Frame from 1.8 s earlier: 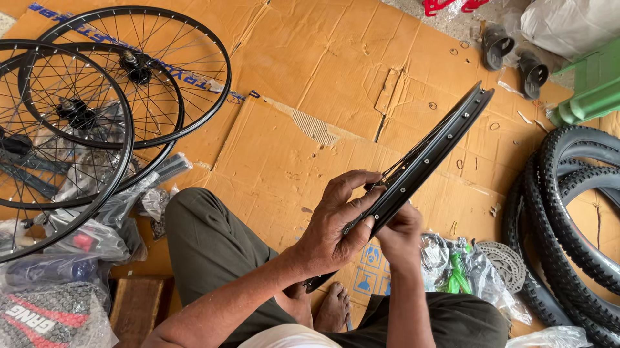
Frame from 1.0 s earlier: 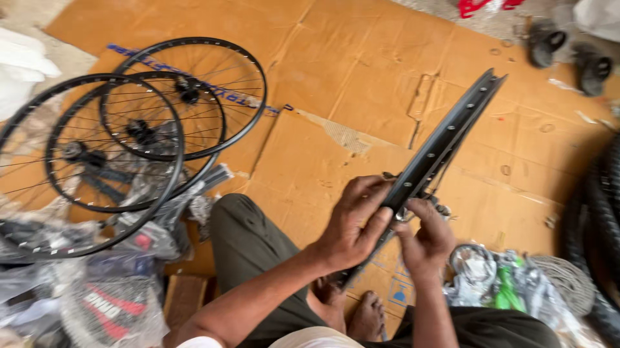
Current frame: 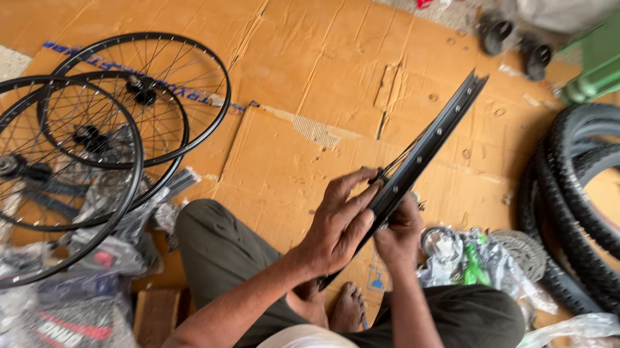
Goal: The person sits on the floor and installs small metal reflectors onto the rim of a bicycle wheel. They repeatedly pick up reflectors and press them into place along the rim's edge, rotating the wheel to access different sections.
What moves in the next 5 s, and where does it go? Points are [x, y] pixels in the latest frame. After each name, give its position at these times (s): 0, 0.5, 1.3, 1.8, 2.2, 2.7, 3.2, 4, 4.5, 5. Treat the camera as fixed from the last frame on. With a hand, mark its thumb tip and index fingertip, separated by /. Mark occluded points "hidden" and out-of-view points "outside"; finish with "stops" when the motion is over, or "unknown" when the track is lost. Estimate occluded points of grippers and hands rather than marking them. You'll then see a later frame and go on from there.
black spoked bicycle wheel: [399, 189] [390, 184] [390, 186] [387, 182] [385, 180] [389, 183] [393, 195] [407, 205] [412, 208] [404, 207]
left hand: [371, 214]/[381, 184] [371, 222]/[381, 187] [375, 227]/[385, 193] [376, 230]/[383, 194] [378, 229]/[385, 191] [378, 230]/[388, 193] [373, 229]/[384, 194] [358, 218]/[366, 199] [374, 228]/[383, 201] [367, 220]/[381, 195]
right hand: [369, 208]/[379, 202] [376, 203]/[382, 190] [391, 225]/[394, 213] [395, 216]/[402, 218] [390, 213]/[394, 199] [394, 224]/[394, 210] [375, 238]/[378, 220] [353, 216]/[354, 194] [353, 208]/[365, 193] [374, 250]/[367, 209]

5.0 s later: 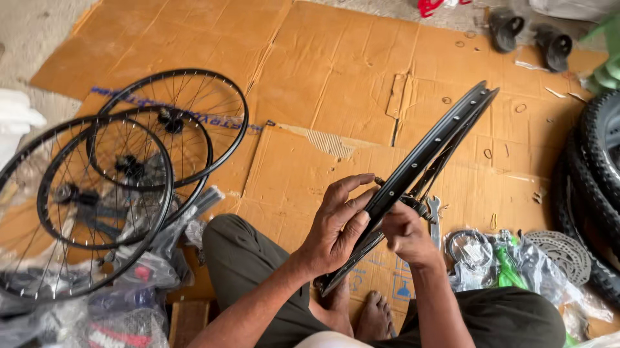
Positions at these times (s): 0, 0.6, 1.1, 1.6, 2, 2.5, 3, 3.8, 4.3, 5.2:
black spoked bicycle wheel: [403, 198] [407, 192] [397, 187] [383, 182] [386, 180] [387, 186] [415, 182] [425, 186] [394, 182] [374, 184]
left hand: [367, 213]/[380, 188] [367, 217]/[378, 188] [366, 215]/[376, 187] [367, 217]/[377, 190] [365, 215]/[375, 189] [364, 216]/[369, 190] [362, 214]/[370, 191] [368, 224]/[373, 193] [362, 226]/[369, 196] [359, 228]/[365, 198]
right hand: [385, 243]/[377, 205] [362, 218]/[365, 211] [386, 230]/[389, 221] [367, 214]/[371, 194] [362, 215]/[371, 200] [388, 208]/[379, 204] [365, 241]/[363, 223] [364, 248]/[365, 225] [383, 237]/[380, 216] [392, 250]/[389, 222]

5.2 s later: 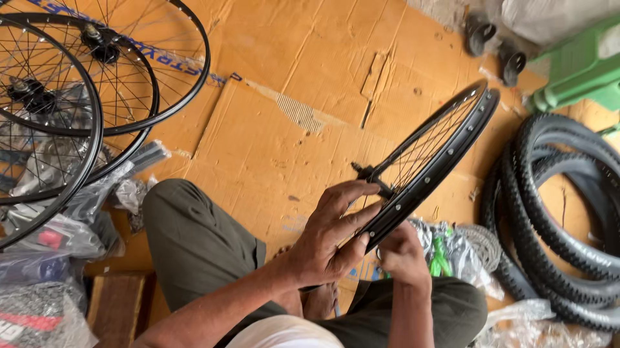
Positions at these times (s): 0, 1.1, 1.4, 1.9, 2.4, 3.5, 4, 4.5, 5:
black spoked bicycle wheel: [391, 190] [392, 191] [388, 189] [400, 189] [429, 199] [463, 228] [446, 210] [416, 185] [409, 184]
round silver spoke wrench: hidden hidden hidden hidden hidden [370, 172] [400, 191] hidden hidden
left hand: [365, 235]/[381, 205] [370, 235]/[383, 207] [367, 235]/[382, 206] [372, 241]/[374, 207] [400, 223]/[407, 193] [415, 192]/[421, 167] [405, 202]/[427, 171] [395, 201]/[418, 169] [395, 199]/[415, 164]
right hand: [383, 256]/[380, 225] [388, 244]/[384, 242] [382, 237]/[378, 225] [397, 233]/[387, 220] [382, 221]/[386, 201] [362, 172]/[362, 170] [394, 207]/[406, 193] [379, 181]/[383, 177] [376, 186]/[379, 181]

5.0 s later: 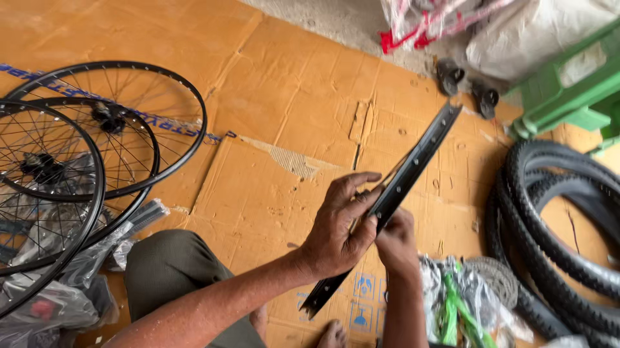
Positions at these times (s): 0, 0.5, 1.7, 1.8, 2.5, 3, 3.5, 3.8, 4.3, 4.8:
black spoked bicycle wheel: [384, 208] [391, 210] [391, 214] [391, 209] [405, 211] [399, 206] [423, 224] [438, 225] [403, 219] [398, 219]
round silver spoke wrench: hidden hidden hidden hidden [367, 241] [366, 233] [378, 236] [385, 244] hidden hidden
left hand: [374, 221]/[385, 190] [378, 223]/[387, 196] [380, 229]/[389, 200] [378, 231]/[388, 202] [356, 209]/[366, 185] [347, 212]/[356, 187] [378, 224]/[385, 204] [398, 232]/[405, 212] [383, 247]/[400, 213] [379, 248]/[400, 214]
right hand: [364, 219]/[367, 215] [386, 223]/[388, 221] [392, 240]/[391, 227] [380, 228]/[384, 223] [371, 253]/[367, 235] [359, 226]/[361, 222] [372, 261]/[376, 246] [376, 257]/[378, 231] [398, 258]/[403, 252] [384, 244]/[390, 235]

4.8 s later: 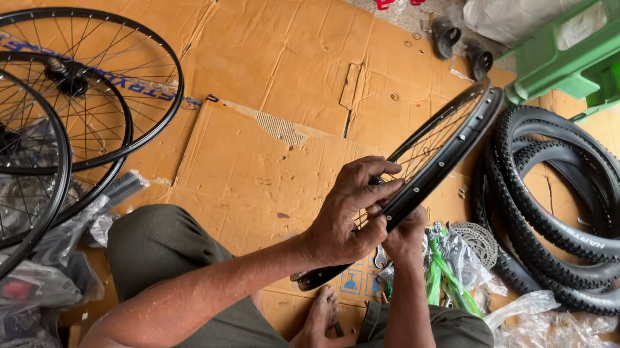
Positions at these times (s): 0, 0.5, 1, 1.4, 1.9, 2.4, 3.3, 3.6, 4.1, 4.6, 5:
black spoked bicycle wheel: [397, 189] [400, 189] [402, 189] [414, 194] [415, 189] [420, 190] [418, 185] [414, 184] [411, 186] [412, 187] [418, 187]
round silver spoke wrench: hidden hidden hidden hidden [379, 198] [373, 197] [372, 194] [349, 197] [376, 198] [347, 196] [342, 203]
left hand: [376, 219]/[401, 184] [377, 224]/[400, 191] [380, 226]/[401, 193] [389, 222]/[395, 190] [379, 191]/[390, 170] [375, 196]/[385, 173] [373, 188]/[382, 171] [369, 188]/[377, 170] [364, 191]/[373, 176] [358, 190]/[371, 174] [359, 206]/[377, 180]
right hand: [374, 214]/[380, 205] [393, 238]/[396, 215] [382, 217]/[394, 203] [400, 231]/[406, 214] [383, 206]/[370, 193] [364, 214]/[364, 179] [371, 224]/[368, 196] [333, 195]/[331, 188] [379, 224]/[383, 211] [333, 199]/[341, 179] [328, 204]/[334, 178]

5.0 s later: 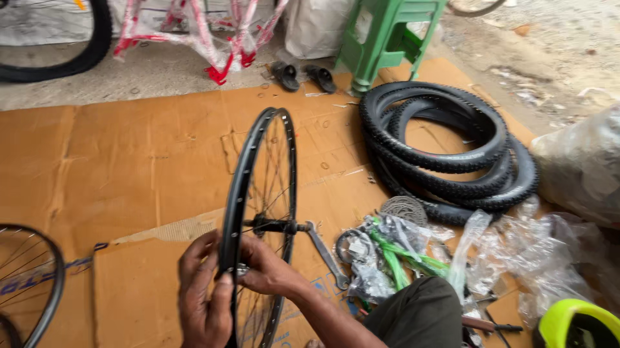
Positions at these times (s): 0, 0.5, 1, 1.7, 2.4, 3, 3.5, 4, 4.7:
black spoked bicycle wheel: [264, 225] [224, 248] [218, 246] [226, 251] [234, 242] [230, 249] [224, 254] [232, 252] [225, 247]
round silver spoke wrench: [241, 270] hidden hidden hidden [262, 273] hidden hidden hidden hidden
left hand: [224, 276]/[226, 245] [217, 287]/[214, 254] [218, 287]/[213, 257] [220, 288]/[217, 257] [223, 277]/[222, 249] [227, 289]/[221, 252] [226, 285]/[217, 255] [235, 286]/[226, 256] [234, 286]/[223, 257]
right hand: [227, 280]/[222, 255] [250, 283]/[242, 255] [251, 272]/[247, 253] [257, 278]/[254, 266] [261, 276]/[253, 259] [258, 267]/[259, 260] [279, 271]/[279, 264] [264, 272]/[268, 262] [272, 270]/[274, 258]

